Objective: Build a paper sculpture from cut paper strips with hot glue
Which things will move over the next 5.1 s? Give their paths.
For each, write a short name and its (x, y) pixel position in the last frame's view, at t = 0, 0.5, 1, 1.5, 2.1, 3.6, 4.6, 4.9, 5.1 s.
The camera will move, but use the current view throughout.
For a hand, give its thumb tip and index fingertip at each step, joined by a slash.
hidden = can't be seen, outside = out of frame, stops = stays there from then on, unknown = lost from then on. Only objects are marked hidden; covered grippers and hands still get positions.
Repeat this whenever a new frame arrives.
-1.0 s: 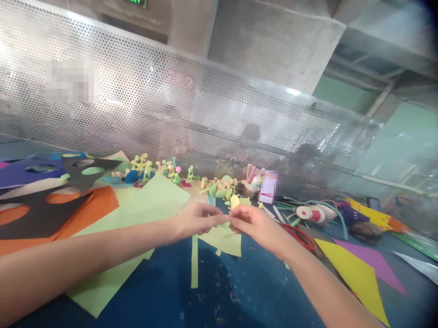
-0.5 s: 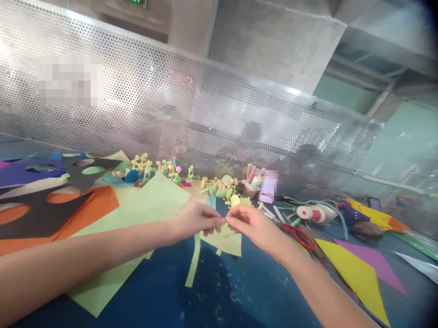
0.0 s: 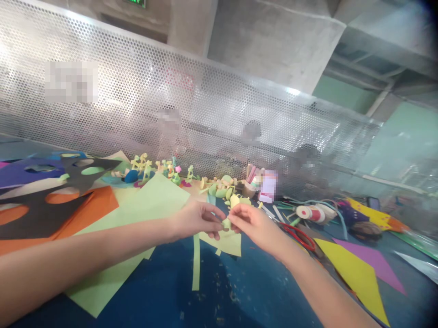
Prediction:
light green paper strip: (196, 244) (198, 243) (194, 243) (192, 244) (202, 250) stops
left hand: (226, 228)/(227, 222) (227, 226)/(227, 224) (226, 226)/(225, 228) (227, 220)/(221, 226) (219, 217)/(219, 223) (215, 225)/(217, 232) (218, 223)/(215, 228) (218, 224)/(219, 228) (218, 225)/(219, 228)
right hand: (229, 217)/(229, 220) (229, 218)/(231, 220) (226, 217)/(227, 220) (226, 212)/(226, 215) (221, 219)/(223, 214) (220, 222)/(219, 219) (220, 221)/(220, 222) stops

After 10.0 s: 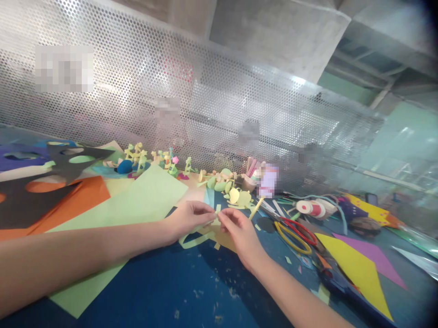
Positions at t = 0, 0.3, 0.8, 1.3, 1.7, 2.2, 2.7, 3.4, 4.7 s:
light green paper strip: (202, 239) (202, 238) (202, 239) (202, 238) (202, 238) (202, 237) (202, 237) (201, 237) (213, 248)
right hand: (221, 213)/(220, 217) (219, 214)/(219, 217) (219, 213)/(218, 217) (221, 212)/(219, 217) (220, 214)/(219, 218) (220, 213)/(219, 217) (221, 215)/(221, 211) (221, 214)/(218, 215) (223, 222)/(219, 217)

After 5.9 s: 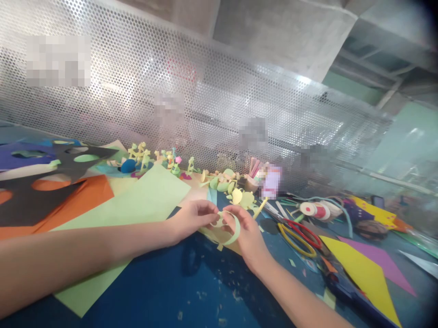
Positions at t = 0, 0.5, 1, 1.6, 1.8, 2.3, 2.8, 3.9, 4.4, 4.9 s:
light green paper strip: (235, 233) (243, 233) (242, 229) (239, 223) (239, 223) (239, 222) (241, 226) (231, 212) (227, 216) (220, 217)
right hand: (225, 214)/(224, 212) (225, 214)/(225, 216) (226, 213)/(227, 216) (226, 212)/(229, 219) (226, 212)/(229, 218) (225, 213)/(229, 220) (227, 213)/(223, 221) (224, 218)/(222, 212) (226, 220)/(222, 215) (224, 217)/(221, 217)

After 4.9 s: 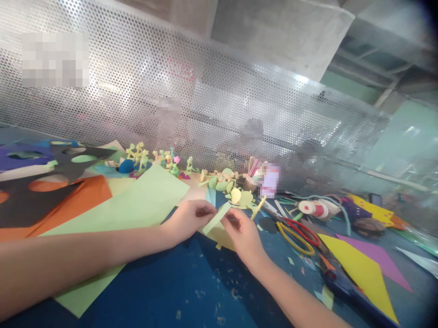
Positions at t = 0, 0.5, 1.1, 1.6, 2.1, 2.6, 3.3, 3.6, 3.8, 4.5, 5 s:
light green paper strip: (218, 216) (223, 216) (229, 210) (219, 212) (219, 212) (218, 212) (215, 217) (225, 219) (229, 217) (230, 218) (234, 218)

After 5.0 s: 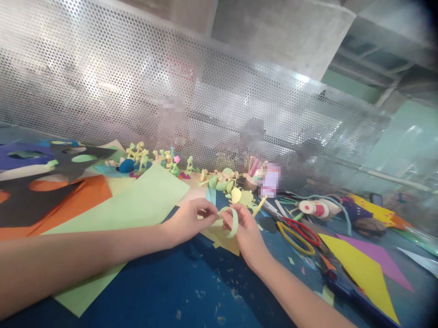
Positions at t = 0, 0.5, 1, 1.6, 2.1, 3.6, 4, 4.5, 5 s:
light green paper strip: (235, 218) (235, 218) (219, 214) (219, 215) (219, 208) (215, 218) (213, 224) (244, 225) (219, 239)
right hand: (224, 214)/(228, 214) (224, 214)/(219, 209) (223, 214)/(222, 211) (222, 215)/(220, 214) (223, 213)/(221, 215) (221, 220)/(218, 221) (221, 218)/(220, 219) stops

